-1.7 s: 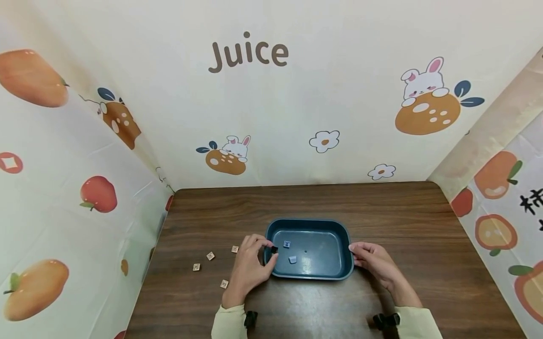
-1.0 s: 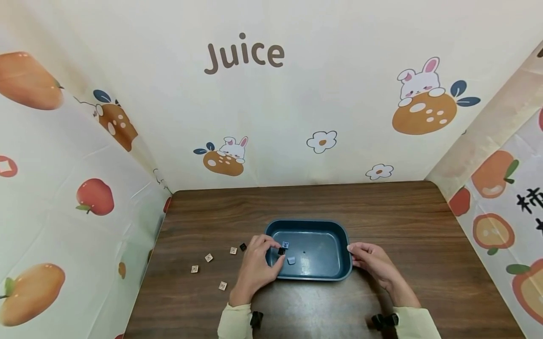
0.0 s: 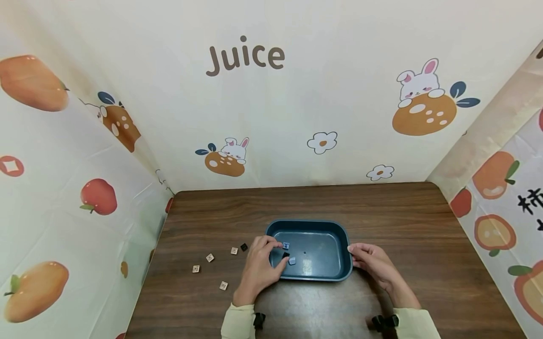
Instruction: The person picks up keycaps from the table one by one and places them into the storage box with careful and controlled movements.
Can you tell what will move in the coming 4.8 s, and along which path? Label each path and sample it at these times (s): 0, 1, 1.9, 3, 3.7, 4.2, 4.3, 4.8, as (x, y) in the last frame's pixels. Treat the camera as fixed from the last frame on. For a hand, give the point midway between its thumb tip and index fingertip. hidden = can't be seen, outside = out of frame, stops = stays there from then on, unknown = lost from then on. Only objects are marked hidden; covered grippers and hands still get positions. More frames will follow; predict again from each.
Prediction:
beige keycap: (234, 250) (234, 250) (234, 250) (233, 250) (234, 250) (237, 250) (237, 250) (248, 247)
left hand: (285, 256) (254, 253) (236, 253) (234, 253) (235, 254) (237, 253) (238, 252) (249, 249)

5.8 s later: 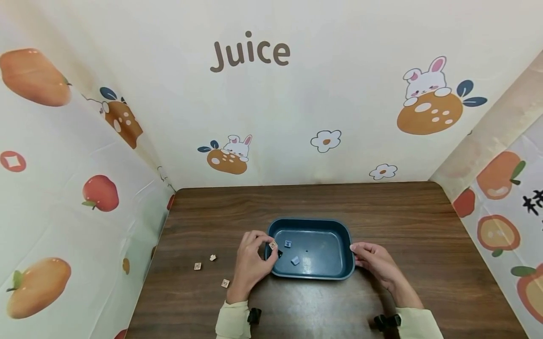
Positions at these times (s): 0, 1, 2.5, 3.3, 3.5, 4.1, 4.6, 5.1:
beige keycap: (273, 246) (289, 251) stops
left hand: (275, 247) (291, 253) (283, 249) (253, 259) (246, 263) (233, 276) (229, 281) (226, 284)

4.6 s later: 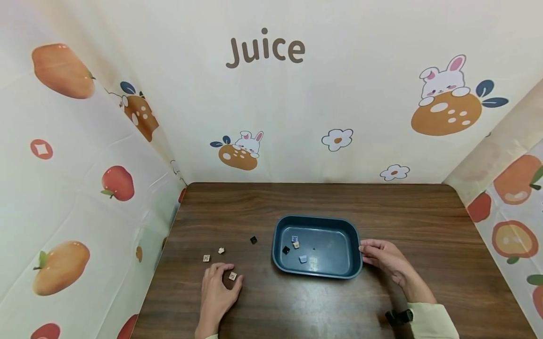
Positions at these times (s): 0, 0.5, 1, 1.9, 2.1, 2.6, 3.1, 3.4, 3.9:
beige keycap: (232, 276) (232, 276) (232, 275) (233, 276) (233, 275) (238, 271) (248, 263) (254, 261) (260, 256)
left hand: (237, 275) (234, 278) (232, 279) (232, 279) (233, 279) (238, 274) (249, 267) (254, 265) (261, 259)

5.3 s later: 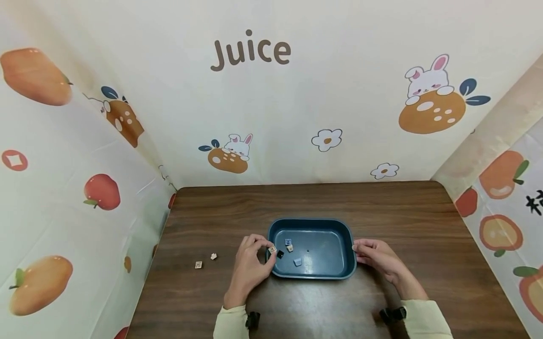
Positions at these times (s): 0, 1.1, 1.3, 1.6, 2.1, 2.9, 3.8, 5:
beige keycap: (273, 250) (286, 248) (289, 250) (291, 251) (291, 251) (291, 259) stops
left hand: (275, 253) (288, 253) (291, 254) (293, 255) (294, 255) (278, 247) (248, 243) (247, 246)

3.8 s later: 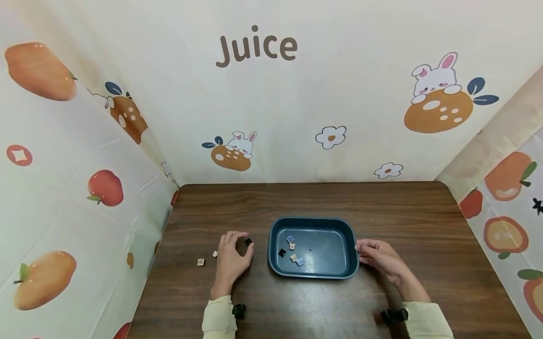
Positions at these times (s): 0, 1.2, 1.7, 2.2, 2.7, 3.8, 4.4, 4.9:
black keycap: (249, 242) (249, 242) (249, 241) (249, 241) (252, 241) (256, 237) (263, 236) (270, 238)
left hand: (251, 241) (250, 244) (249, 245) (250, 246) (253, 245) (258, 241) (265, 240) (272, 242)

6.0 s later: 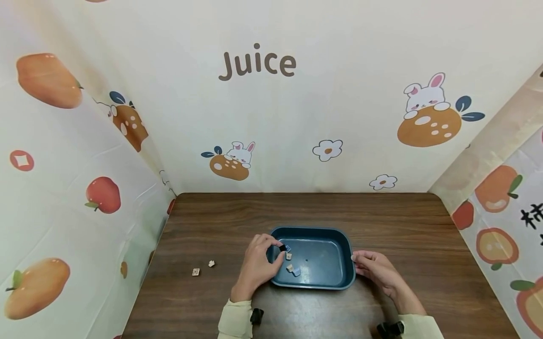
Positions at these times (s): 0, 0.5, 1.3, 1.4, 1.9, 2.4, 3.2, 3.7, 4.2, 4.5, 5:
black keycap: (283, 248) (287, 250) (296, 255) (296, 255) (299, 259) stops
left hand: (283, 253) (289, 255) (297, 260) (297, 260) (295, 257) (278, 251) (233, 251) (215, 260) (210, 265) stops

